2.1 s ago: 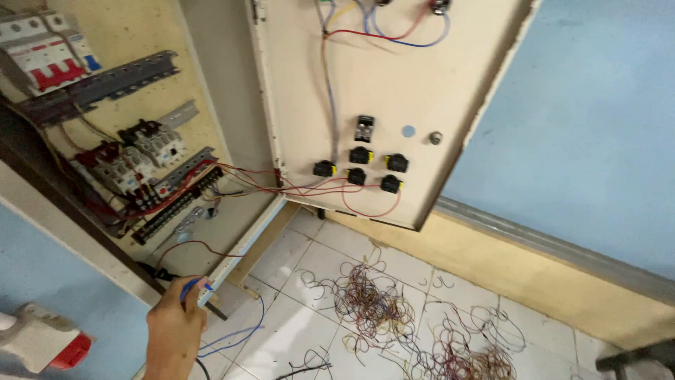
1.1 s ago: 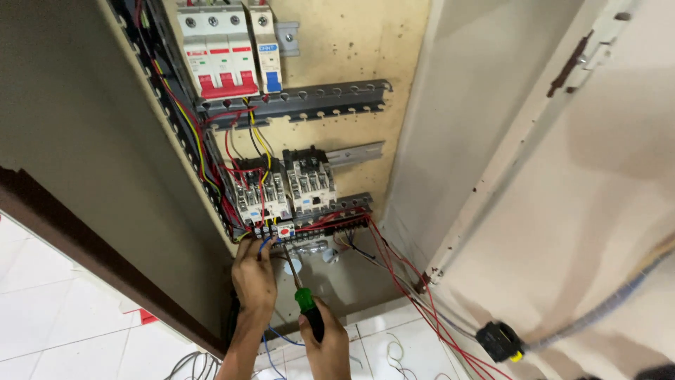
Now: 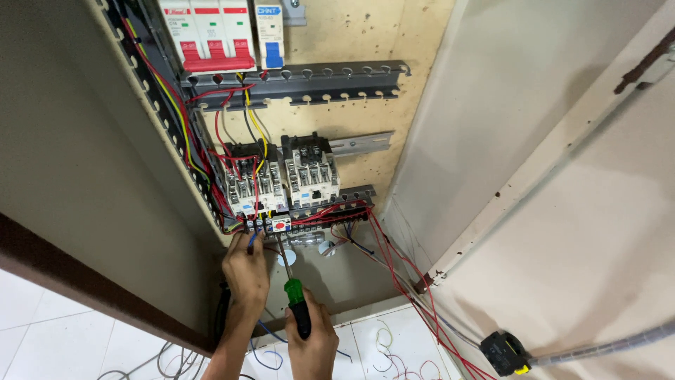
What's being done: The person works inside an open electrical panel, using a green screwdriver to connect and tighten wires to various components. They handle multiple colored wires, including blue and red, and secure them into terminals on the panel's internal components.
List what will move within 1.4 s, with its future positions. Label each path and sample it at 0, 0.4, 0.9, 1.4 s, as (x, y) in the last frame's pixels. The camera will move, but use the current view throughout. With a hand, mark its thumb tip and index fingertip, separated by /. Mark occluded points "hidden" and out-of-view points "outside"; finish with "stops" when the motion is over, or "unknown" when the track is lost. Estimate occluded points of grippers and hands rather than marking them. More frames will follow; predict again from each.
green-handled screwdriver: (294, 291) (288, 289) (283, 289) (305, 306)
blue wire: (256, 325) (259, 325) (263, 328) (227, 284)
left hand: (260, 234)/(261, 238) (249, 239)/(251, 234) (250, 254)/(259, 260) (241, 271)/(248, 276)
right hand: (289, 312)/(302, 289) (290, 305)/(295, 286) (279, 316)/(297, 279) (313, 324)/(311, 294)

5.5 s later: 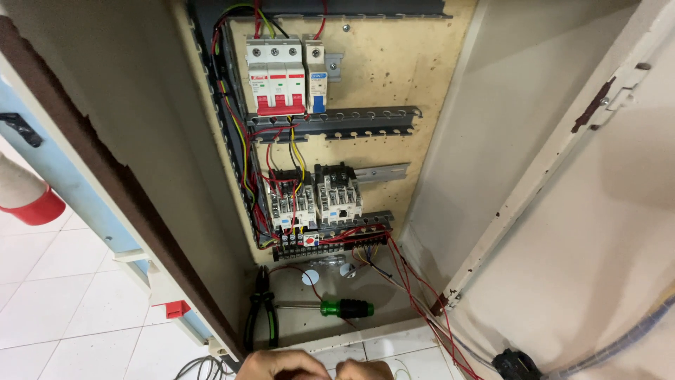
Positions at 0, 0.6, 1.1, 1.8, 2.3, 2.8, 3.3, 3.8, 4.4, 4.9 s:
green-handled screwdriver: (333, 308) (333, 308) (333, 308) (333, 308) (333, 308) (339, 304) (319, 300) (315, 278) (285, 235) (285, 240)
blue wire: hidden (275, 356) (283, 347) (306, 281) (279, 340) (278, 345) (285, 347) (299, 343) stops
left hand: (329, 379)/outside (285, 279)/(295, 269) (286, 277)/(300, 255) (288, 280)/(299, 268) (276, 267)/(291, 247) (272, 281)/(289, 249) (272, 290)/(282, 280) (305, 287)/(307, 293) stops
right hand: (326, 362)/(336, 372) (321, 273)/(311, 249) (315, 263)/(313, 262) (312, 269)/(307, 258) (340, 292)/(326, 278) (332, 325)/(336, 308) (323, 335)/(324, 309) (340, 331)/(355, 310) (317, 314)/(329, 293) (327, 316)/(335, 289)

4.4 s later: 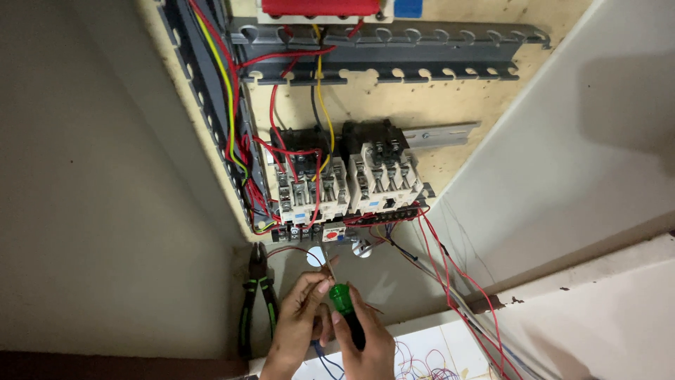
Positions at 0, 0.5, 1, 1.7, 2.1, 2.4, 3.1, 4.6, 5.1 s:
green-handled screwdriver: (341, 298) (351, 299) (337, 301) (324, 300) (328, 304) (329, 304) (327, 299) (316, 306) (314, 304)
blue wire: (320, 351) (317, 350) (316, 344) (306, 347) (314, 343) (309, 317) (310, 323) (311, 286) (281, 339)
left hand: (327, 285)/(330, 290) (322, 282)/(326, 286) (318, 281)/(323, 282) (313, 283)/(322, 289) (311, 284)/(316, 285) (315, 280)/(324, 285) (313, 279)/(320, 282) (306, 271)/(313, 276) (278, 258)/(293, 233)
right hand: (336, 317)/(350, 288) (349, 319)/(358, 285) (329, 319)/(345, 289) (310, 336)/(340, 308) (335, 340)/(339, 307) (310, 344)/(350, 296) (322, 331)/(335, 298) (319, 343)/(318, 314) (308, 329)/(319, 297)

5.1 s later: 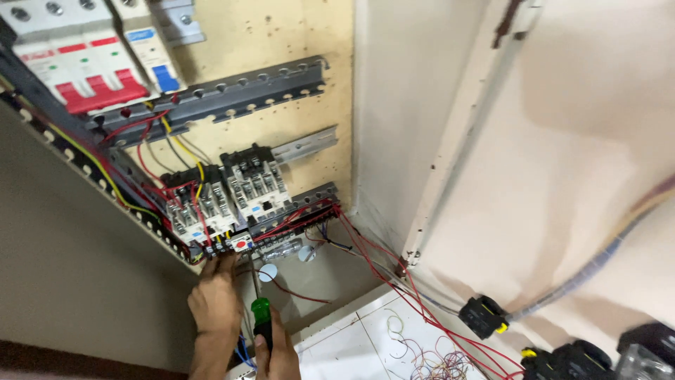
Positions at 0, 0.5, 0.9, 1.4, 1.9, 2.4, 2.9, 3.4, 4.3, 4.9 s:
green-handled screwdriver: (260, 310) (266, 308) (267, 307) (271, 308) (275, 308) (281, 308) (276, 308) stops
blue wire: (243, 350) (232, 349) (231, 346) (220, 352) (214, 344) (214, 350) (223, 346) (244, 344) (246, 304) (242, 297)
left hand: (225, 281)/(234, 256) (220, 281)/(234, 255) (227, 285)/(228, 290) (235, 271)/(237, 250) (221, 272)/(241, 237) (218, 278)/(245, 240) (215, 291)/(243, 245) (230, 265)/(240, 260) (231, 263)/(242, 249) (237, 254)/(244, 250)
right hand: (261, 334)/(270, 305) (265, 340)/(276, 302) (266, 340)/(276, 300) (270, 338)/(278, 302) (269, 340)/(285, 302) (278, 339)/(289, 303) (272, 334)/(283, 303) (272, 334)/(283, 303) (271, 333)/(282, 303) (266, 339)/(280, 304)

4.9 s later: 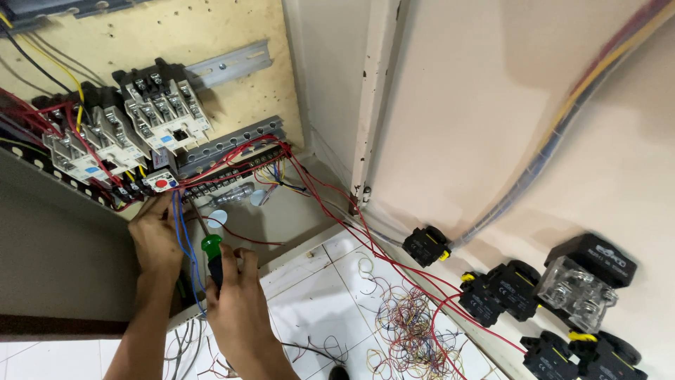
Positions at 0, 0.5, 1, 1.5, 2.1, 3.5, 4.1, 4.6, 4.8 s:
green-handled screwdriver: (212, 247) (205, 248) (205, 251) (211, 252) (211, 249) (208, 246) (209, 251) (200, 255) (206, 250)
blue wire: (185, 241) (174, 247) (170, 240) (190, 276) (185, 282) (189, 280) (200, 278) (193, 271) (201, 282)
left hand: (172, 194)/(183, 191) (171, 204)/(178, 187) (140, 217)/(173, 214) (173, 197)/(175, 192) (180, 191)/(175, 202) (179, 195)/(182, 191) (183, 189)/(193, 207) (181, 194)/(187, 195) (184, 194)/(186, 194)
right hand: (208, 280)/(221, 244) (216, 261)/(197, 267) (223, 272)/(197, 275) (222, 259)/(223, 272) (205, 278)/(220, 247) (221, 268)/(215, 265) (222, 286)/(226, 253) (223, 271)/(183, 275) (220, 268)/(216, 266)

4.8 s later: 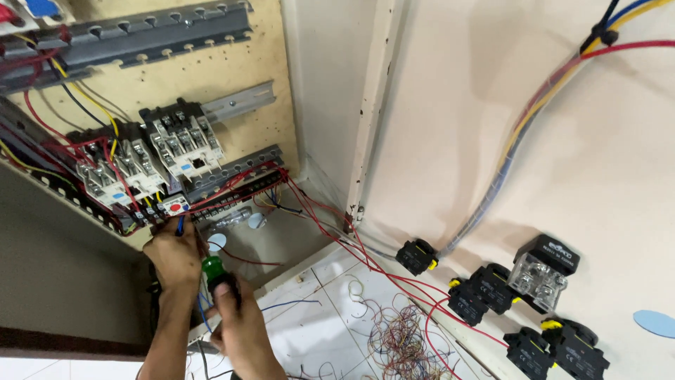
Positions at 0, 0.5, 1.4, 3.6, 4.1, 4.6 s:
green-handled screwdriver: (214, 269) (217, 269) (208, 274) (265, 249) stops
blue wire: (200, 306) (196, 308) (196, 302) hidden (174, 308) (101, 271)
right hand: (225, 288)/(220, 286) (237, 279)/(208, 289) (230, 291)/(202, 286) (208, 299)/(185, 263) (203, 316)/(211, 293) (195, 238)/(186, 230)

